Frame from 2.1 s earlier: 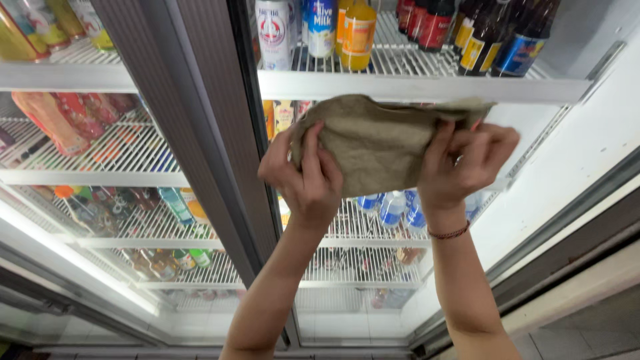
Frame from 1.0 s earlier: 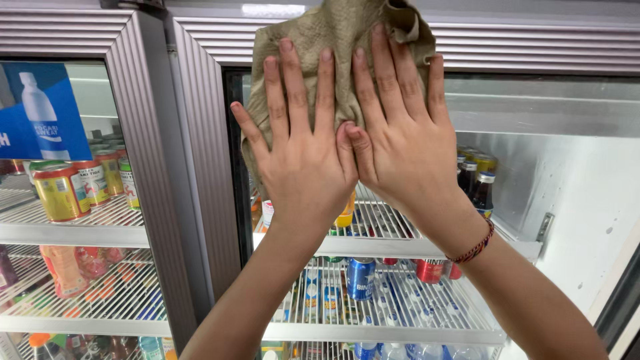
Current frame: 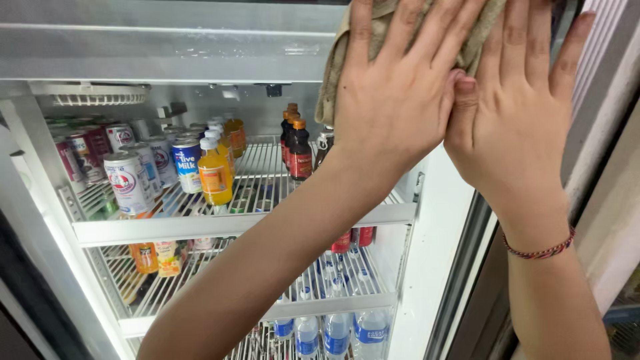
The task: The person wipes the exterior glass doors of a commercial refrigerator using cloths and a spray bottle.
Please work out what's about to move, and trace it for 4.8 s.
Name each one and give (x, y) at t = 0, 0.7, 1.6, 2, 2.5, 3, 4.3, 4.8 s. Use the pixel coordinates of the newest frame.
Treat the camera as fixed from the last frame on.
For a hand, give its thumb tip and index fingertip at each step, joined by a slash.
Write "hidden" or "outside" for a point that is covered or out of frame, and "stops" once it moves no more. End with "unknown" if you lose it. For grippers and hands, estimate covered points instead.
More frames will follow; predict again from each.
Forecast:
olive green cloth: (410, 35) (433, 189) (201, 63) (158, 245) (54, 174) (17, 120) (217, 308) (270, 245)
left hand: (459, 69)/outside (440, 220)/(459, 167) (213, 116)/(198, 50) (155, 274)/(154, 230) (49, 235)/(36, 182) (4, 167)/(4, 125) (198, 331)/(204, 304) (254, 286)/(258, 261)
right hand: (462, 68)/outside (433, 226)/(472, 170) (221, 124)/(244, 54) (168, 278)/(186, 225) (54, 233)/(66, 164) (27, 151)/(55, 110) (228, 335)/(240, 302) (271, 285)/(285, 241)

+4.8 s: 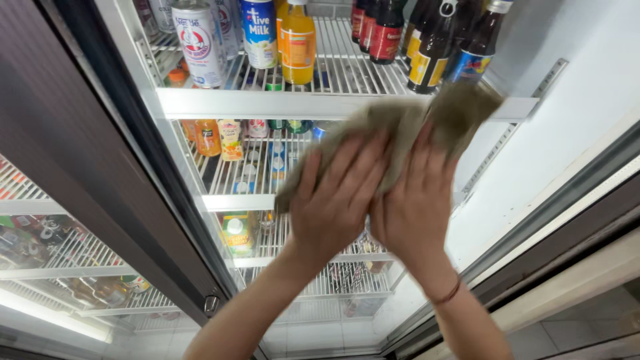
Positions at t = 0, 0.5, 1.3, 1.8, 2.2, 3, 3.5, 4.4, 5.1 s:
olive green cloth: (392, 140) (465, 83) (551, 140) (476, 291) (569, 182) (446, 184) (333, 294) (274, 293) (254, 249)
left hand: (371, 186)/(377, 158) (455, 125)/(475, 76) (605, 159)/(622, 124) (478, 304)/(488, 288) (577, 208)/(595, 182) (418, 222)/(427, 198) (324, 303)/(313, 288) (262, 295)/(262, 283) (255, 264)/(233, 237)
right hand: (378, 187)/(408, 138) (475, 126)/(532, 67) (588, 170)/outside (470, 303)/(479, 277) (564, 205)/(627, 177) (402, 211)/(457, 183) (332, 308)/(331, 284) (273, 309)/(273, 287) (266, 277)/(265, 252)

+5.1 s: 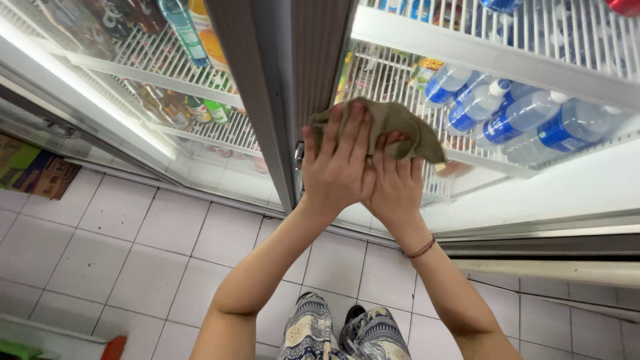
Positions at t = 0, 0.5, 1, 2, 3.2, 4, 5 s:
olive green cloth: (378, 128) (358, 176) (423, 147) (496, 191) (433, 256) (382, 229) (299, 168)
left hand: (385, 150)/(367, 101) (374, 185)/(366, 163) (456, 175)/(443, 149) (498, 199)/(508, 192) (431, 256)/(457, 271) (392, 227)/(410, 236) (308, 177)/(302, 164)
right hand: (372, 166)/(381, 135) (455, 250)/(461, 240) (473, 277)/(479, 269) (521, 295)/(530, 289) (492, 304)/(499, 298) (441, 276)/(447, 269) (379, 231)/(381, 224)

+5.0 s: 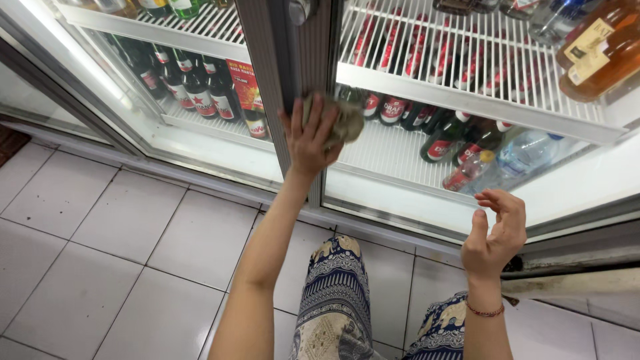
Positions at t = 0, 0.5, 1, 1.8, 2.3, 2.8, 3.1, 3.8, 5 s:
olive green cloth: (328, 120) (326, 113) (335, 199) (403, 217) (484, 217) (543, 164) (474, 247) (420, 201) (329, 68)
left hand: (341, 135)/(333, 110) (340, 128)/(336, 99) (340, 205)/(367, 215) (403, 227)/(433, 238) (495, 229)/(532, 239) (592, 195)/(631, 183) (479, 264)/(507, 261) (434, 210)/(454, 209) (334, 92)/(329, 68)
right hand: (480, 208)/(485, 193) (457, 228)/(458, 214) (456, 251)/(459, 237) (517, 296)/(520, 282) (539, 303)/(545, 291) (541, 313)/(545, 302) (553, 319)/(557, 308) (450, 257)/(448, 246) (375, 195)/(371, 185)

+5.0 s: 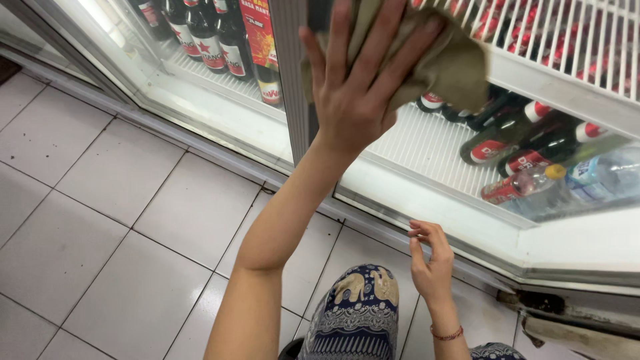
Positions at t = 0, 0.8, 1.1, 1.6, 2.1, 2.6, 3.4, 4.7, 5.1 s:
olive green cloth: (405, 55) (320, 231) (287, 281) outside outside outside hidden hidden hidden
left hand: (401, 93)/(405, 54) (309, 246)/(302, 199) outside/(226, 315) unknown
right hand: (414, 238)/(411, 224) (379, 244)/(379, 200) (388, 359)/(327, 269) unknown

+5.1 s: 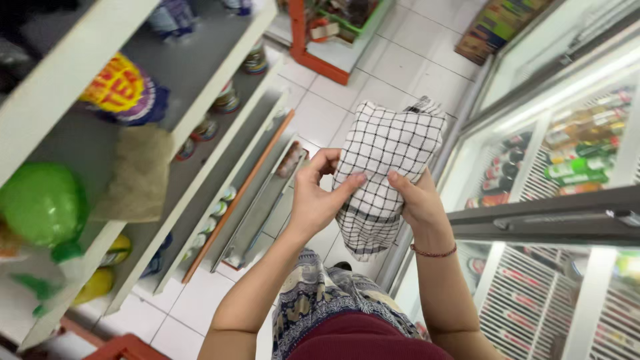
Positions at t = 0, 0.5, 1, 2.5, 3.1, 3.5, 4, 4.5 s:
white checkered cloth: (385, 172) (538, 221) outside hidden hidden hidden hidden hidden
left hand: (363, 176)/(352, 155) (511, 202)/(559, 141) outside unknown
right hand: (389, 176)/(386, 150) (579, 249)/(631, 222) outside unknown

